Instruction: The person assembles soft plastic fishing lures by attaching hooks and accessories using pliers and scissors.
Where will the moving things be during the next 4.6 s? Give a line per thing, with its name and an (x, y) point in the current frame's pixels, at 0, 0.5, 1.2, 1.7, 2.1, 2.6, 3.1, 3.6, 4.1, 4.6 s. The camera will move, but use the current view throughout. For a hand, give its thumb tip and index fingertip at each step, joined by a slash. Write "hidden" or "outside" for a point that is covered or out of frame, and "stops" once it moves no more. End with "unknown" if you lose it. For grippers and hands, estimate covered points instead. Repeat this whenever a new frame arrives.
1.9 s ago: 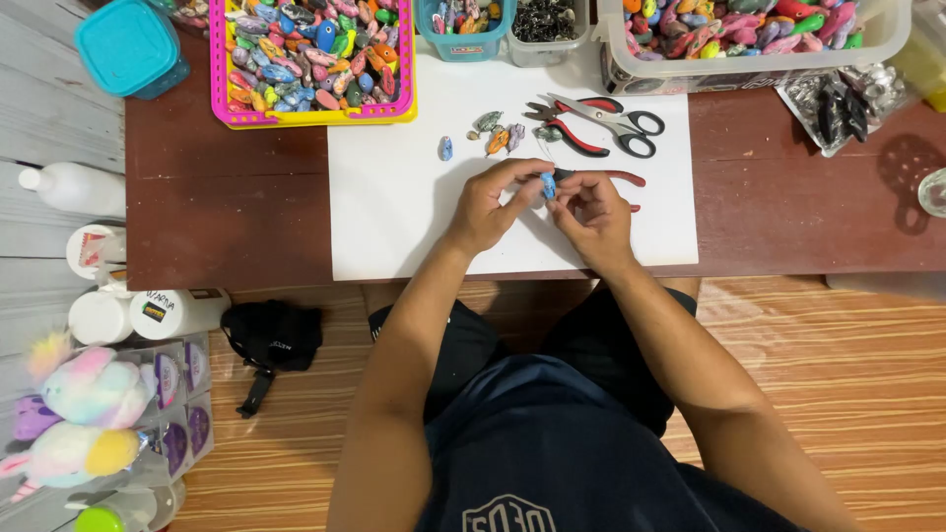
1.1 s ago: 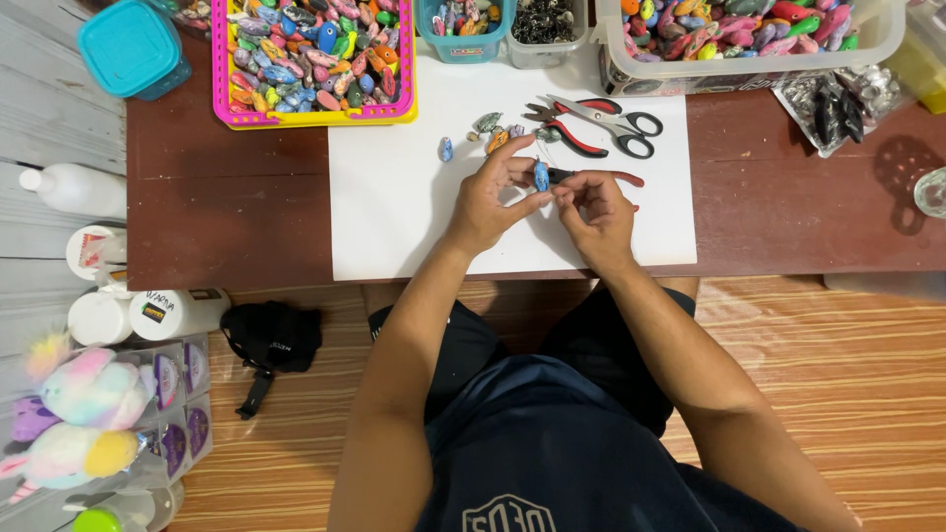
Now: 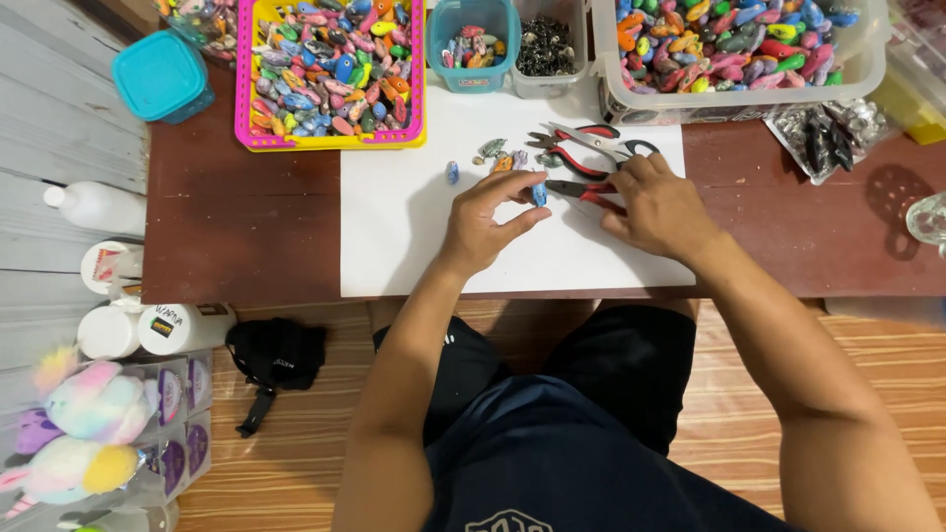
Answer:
blue marbled lure body: (540, 194) (538, 206) (539, 203) (537, 186) (543, 190) (533, 181) (518, 183) (544, 188) (563, 202) (556, 207)
red-handled needle-nose pliers: (585, 192) (620, 212) (611, 209) (607, 203) (608, 209) (602, 199) (575, 204) (586, 203) (606, 197) (606, 197)
left hand: (547, 215)/(543, 173) (552, 227)/(544, 183) (554, 222)/(552, 181) (539, 199)/(535, 181) (541, 200)/(540, 181) (532, 192)/(528, 174) (509, 183)/(517, 166) (537, 193)/(538, 179) (553, 213)/(554, 196) (554, 214)/(557, 198)
right hand: (606, 215)/(615, 183) (638, 224)/(630, 200) (627, 219)/(627, 195) (627, 212)/(637, 192) (621, 216)/(634, 202) (616, 207)/(628, 189) (580, 217)/(592, 186) (589, 222)/(597, 182) (578, 212)/(576, 193) (569, 217)/(566, 202)

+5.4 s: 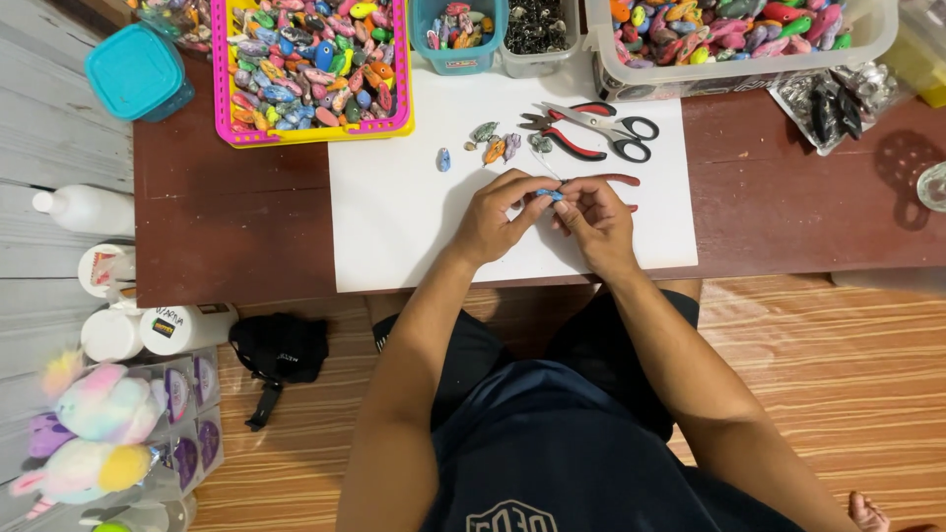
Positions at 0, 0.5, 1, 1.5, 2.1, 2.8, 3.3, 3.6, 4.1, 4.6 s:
blue marbled lure body: (550, 194) (549, 191) (548, 195) (537, 189) (533, 182) (537, 184) (537, 184) (548, 193) (553, 197) (554, 198)
left hand: (549, 201)/(555, 184) (538, 191)/(545, 174) (539, 193)/(548, 175) (547, 208)/(538, 168) (542, 203)/(525, 148) (544, 203)/(527, 151) (545, 204)/(530, 154) (549, 213)/(542, 164) (548, 208)/(553, 184) (547, 211)/(547, 189)

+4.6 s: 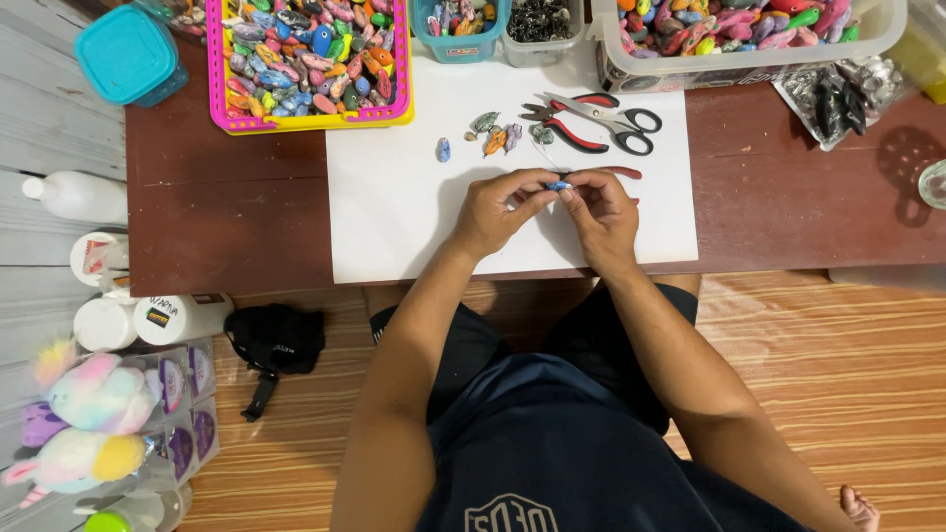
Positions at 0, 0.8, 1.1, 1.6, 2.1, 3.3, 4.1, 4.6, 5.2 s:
blue marbled lure body: (559, 186) (552, 184) (553, 181) (561, 180) (556, 183) (552, 180) (549, 174) (540, 171) (498, 134)
left hand: (551, 199)/(552, 176) (554, 199)/(558, 171) (553, 199)/(556, 165) (554, 200)/(548, 178) (554, 203)/(552, 161) (549, 189)/(548, 167) (524, 166)/(543, 156) (510, 159)/(537, 154) (480, 134)/(490, 120)

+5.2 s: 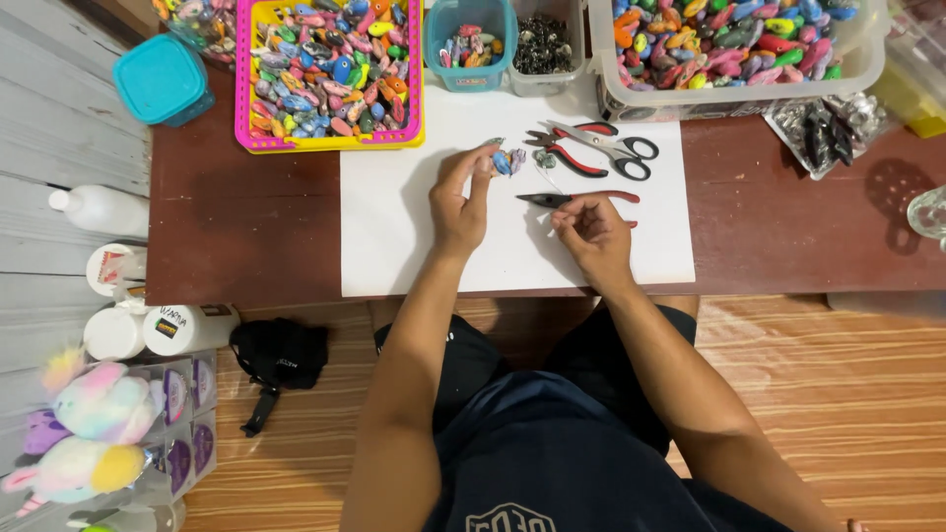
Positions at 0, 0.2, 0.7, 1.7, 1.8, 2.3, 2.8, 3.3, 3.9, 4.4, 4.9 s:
blue marbled lure body: (501, 161) (495, 141) (508, 144) hidden hidden hidden hidden hidden hidden hidden hidden
left hand: (484, 161)/(493, 148) (481, 143)/(488, 125) (451, 164)/(455, 135) (531, 153)/(528, 130) (541, 150)/(538, 126) (535, 154)/(532, 135) (534, 153)/(532, 134) (528, 146)/(527, 126) stops
right hand: (557, 220)/(566, 210) (557, 221)/(565, 211) (553, 208)/(562, 193) (556, 177)/(560, 169) (555, 174)/(562, 166) (565, 168)/(570, 163) (566, 167)/(572, 163) (571, 167)/(575, 167) (582, 176)/(587, 168) (568, 176)/(576, 171) (565, 174)/(572, 168)

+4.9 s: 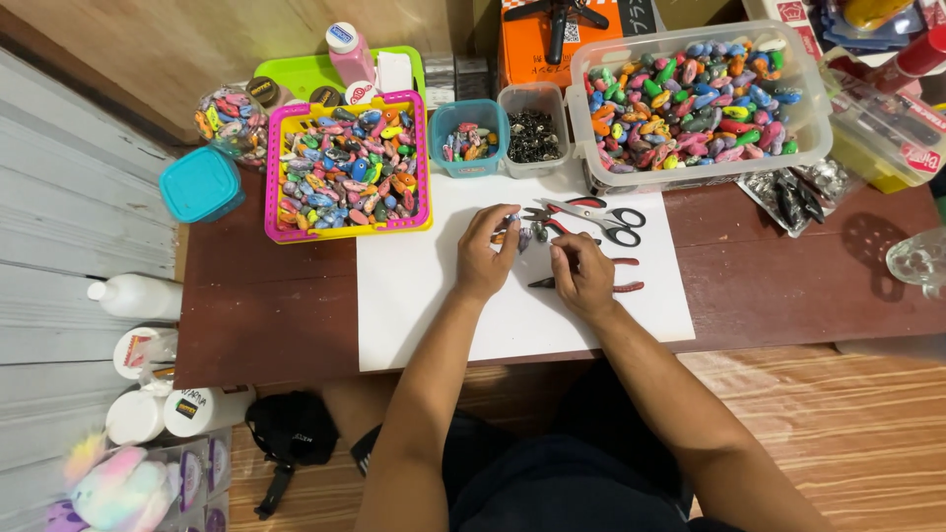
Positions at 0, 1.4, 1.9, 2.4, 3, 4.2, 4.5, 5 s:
left hand: (516, 222)/(516, 207) (529, 231)/(520, 209) (528, 228)/(520, 210) (529, 230)/(522, 207) (533, 238)/(521, 205) (521, 226)/(510, 209) (515, 222)/(509, 211) (512, 221)/(504, 207)
right hand: (553, 245)/(559, 240) (552, 244)/(557, 238) (553, 245)/(558, 241) (552, 251)/(553, 243) (561, 234)/(563, 223) (550, 262)/(543, 250) (550, 263)/(543, 251) (546, 208)/(546, 185)

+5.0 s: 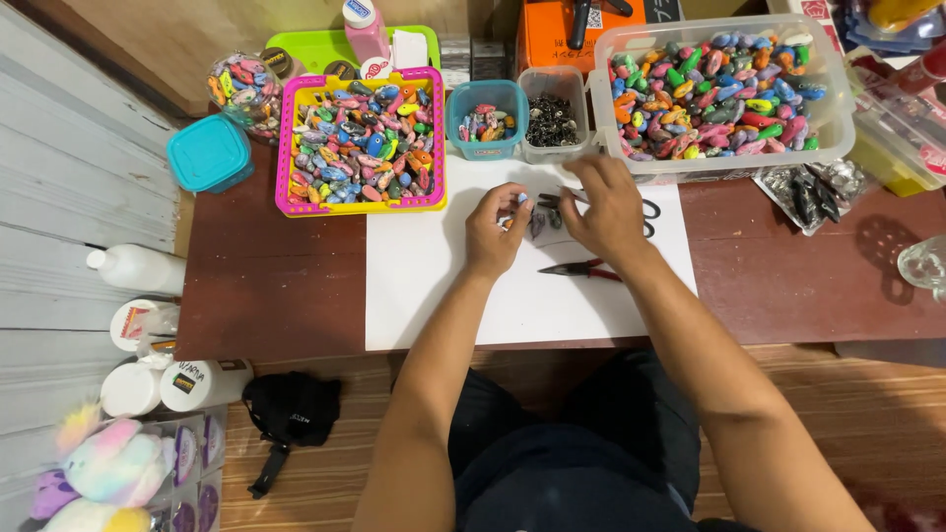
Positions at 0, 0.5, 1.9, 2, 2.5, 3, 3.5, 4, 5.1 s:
blue marbled lure body: (522, 197) (518, 199) (518, 200) (519, 199) (516, 199) (517, 198) (516, 200) (516, 199) (537, 216)
small metal clasp: hidden hidden hidden hidden hidden hidden hidden (554, 142) (558, 213)
left hand: (529, 203)/(522, 189) (527, 203)/(518, 189) (527, 205)/(518, 190) (527, 204)/(518, 191) (527, 204)/(518, 191) (526, 203)/(517, 191) (525, 205)/(517, 190) (525, 206)/(516, 191) (551, 222)/(544, 206)
right hand: (565, 191)/(568, 166) (551, 169)/(544, 138) (548, 161)/(541, 146) (548, 164)/(545, 150) (548, 164)/(547, 149) (531, 170)/(544, 140) (565, 148)/(542, 137) (566, 148)/(559, 142) (569, 213)/(568, 200)

